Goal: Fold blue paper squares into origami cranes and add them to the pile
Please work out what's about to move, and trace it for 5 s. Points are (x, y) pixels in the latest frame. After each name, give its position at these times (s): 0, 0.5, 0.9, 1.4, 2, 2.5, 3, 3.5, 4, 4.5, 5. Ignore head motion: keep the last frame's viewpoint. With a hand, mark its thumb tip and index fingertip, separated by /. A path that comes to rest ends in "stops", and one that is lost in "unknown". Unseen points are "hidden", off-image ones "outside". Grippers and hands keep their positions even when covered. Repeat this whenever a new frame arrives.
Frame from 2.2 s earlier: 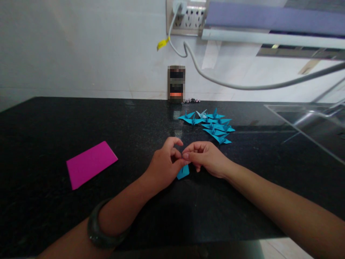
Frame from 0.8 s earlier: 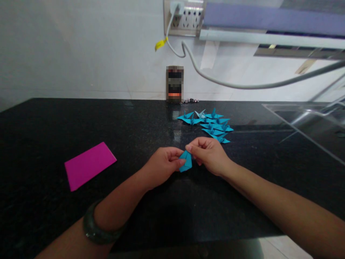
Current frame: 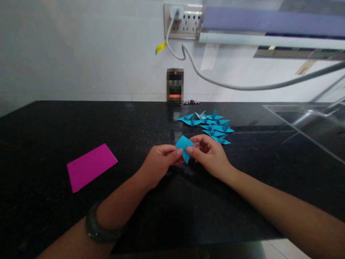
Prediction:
folded blue origami paper: (184, 147) (185, 153) (184, 154) (185, 158) (183, 159) (186, 156) (186, 160) (185, 156) (184, 160) (183, 157) (184, 156)
left hand: (186, 152)/(186, 158) (186, 153)/(185, 151) (185, 153)/(179, 149) (184, 154)/(179, 151) (185, 155)/(179, 152) (188, 154)/(187, 156) (186, 151)/(185, 157) (184, 154)/(184, 155) (183, 151)/(182, 158) (188, 157)/(187, 166) (187, 159)/(186, 165)
right hand: (187, 149)/(189, 144) (186, 152)/(185, 151) (185, 153)/(185, 151) (187, 153)/(187, 150) (183, 156)/(185, 151) (188, 152)/(187, 148) (191, 155)/(186, 155) (184, 154)/(186, 154) (184, 154)/(186, 158) (184, 154)/(186, 156) (182, 151)/(187, 156)

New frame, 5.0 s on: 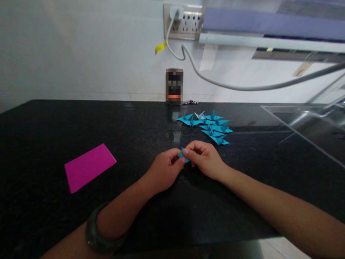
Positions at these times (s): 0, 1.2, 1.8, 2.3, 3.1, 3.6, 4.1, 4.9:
left hand: (186, 159)/(185, 165) (182, 157)/(181, 165) (180, 151)/(179, 162) (181, 145)/(187, 155) (186, 155)/(182, 151) (184, 157)/(181, 152) (184, 151)/(183, 155) (182, 152)/(182, 156)
right hand: (182, 152)/(186, 156) (184, 151)/(188, 143) (188, 153)/(183, 144) (188, 149)/(189, 147) (184, 156)/(186, 152) (186, 156)/(188, 156) (187, 153)/(186, 149) (185, 153)/(185, 157)

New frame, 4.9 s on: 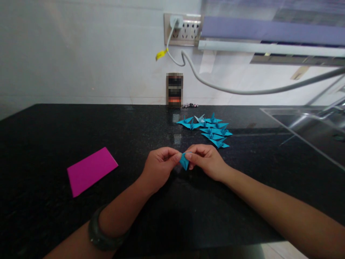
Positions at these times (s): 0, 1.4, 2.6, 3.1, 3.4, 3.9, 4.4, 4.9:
folded blue origami paper: (184, 161) (182, 157) (183, 154) (180, 151) stops
left hand: (183, 155)/(183, 160) (186, 160)/(182, 155) (183, 157)/(179, 151) (188, 157)/(184, 151) (180, 149)/(181, 151) (179, 149)/(186, 149) stops
right hand: (185, 157)/(185, 161) (184, 159)/(180, 151) (187, 155)/(184, 144) (184, 151)/(188, 152) (187, 149)/(187, 154) (191, 151)/(183, 145) (190, 151)/(183, 146) (187, 154)/(182, 146)

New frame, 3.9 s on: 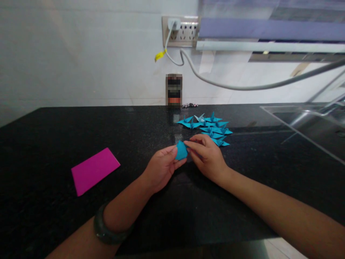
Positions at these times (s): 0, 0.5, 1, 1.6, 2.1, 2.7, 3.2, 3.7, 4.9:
folded blue origami paper: (181, 150) (180, 150) (181, 151) (183, 153) (183, 155) (182, 154) (184, 157) (188, 160) (180, 155)
left hand: (179, 147)/(186, 147) (177, 146)/(185, 145) (179, 147)/(186, 148) (184, 151)/(193, 153) (191, 164)/(190, 146) (180, 155)/(186, 148) (180, 155)/(186, 147) (184, 158)/(192, 149) (178, 150)/(179, 148)
right hand: (191, 149)/(183, 143) (190, 150)/(183, 144) (187, 152)/(182, 144) (184, 153)/(188, 155) (187, 155)/(187, 158) (186, 159)/(186, 163) (182, 153)/(189, 153) (183, 158)/(184, 151) (186, 158)/(184, 147)

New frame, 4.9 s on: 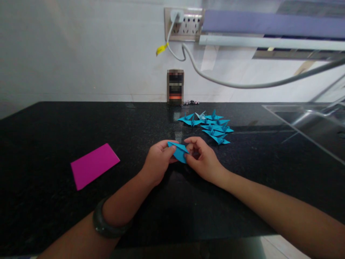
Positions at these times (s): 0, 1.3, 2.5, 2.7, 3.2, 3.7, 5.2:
left hand: (178, 146)/(179, 145) (180, 146)/(177, 146) (185, 150)/(185, 158) (184, 150)/(184, 156) (183, 151)/(184, 158) (183, 151)/(183, 158) (184, 152)/(181, 155)
right hand: (186, 155)/(184, 143) (190, 151)/(188, 153) (187, 145)/(186, 147) (190, 144)/(185, 146) (191, 143)/(185, 143) (185, 147)/(186, 144) (187, 148)/(187, 150)

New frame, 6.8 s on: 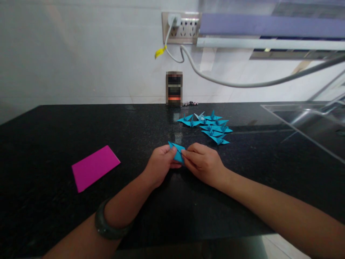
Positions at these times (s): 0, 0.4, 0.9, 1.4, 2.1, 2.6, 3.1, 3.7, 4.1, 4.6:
folded blue origami paper: (178, 153) (178, 153) (180, 160) (181, 162) (183, 159) (184, 159) (185, 160) (181, 154) (178, 152) (178, 149)
left hand: (180, 147)/(181, 153) (175, 141)/(179, 152) (180, 146)/(181, 159) (182, 147)/(182, 161) (187, 157)/(186, 164) (187, 158)/(186, 165) (188, 162)/(185, 169) (185, 153)/(182, 156) (182, 150)/(179, 154) (182, 149)/(181, 152)
right hand: (184, 158)/(182, 158) (184, 159)/(182, 159) (181, 153)/(183, 150) (180, 155)/(185, 155) (185, 150)/(190, 151) (184, 150)/(190, 152) (191, 137)/(194, 146) (181, 155)/(187, 159) (180, 159)/(188, 162) (177, 159)/(184, 164)

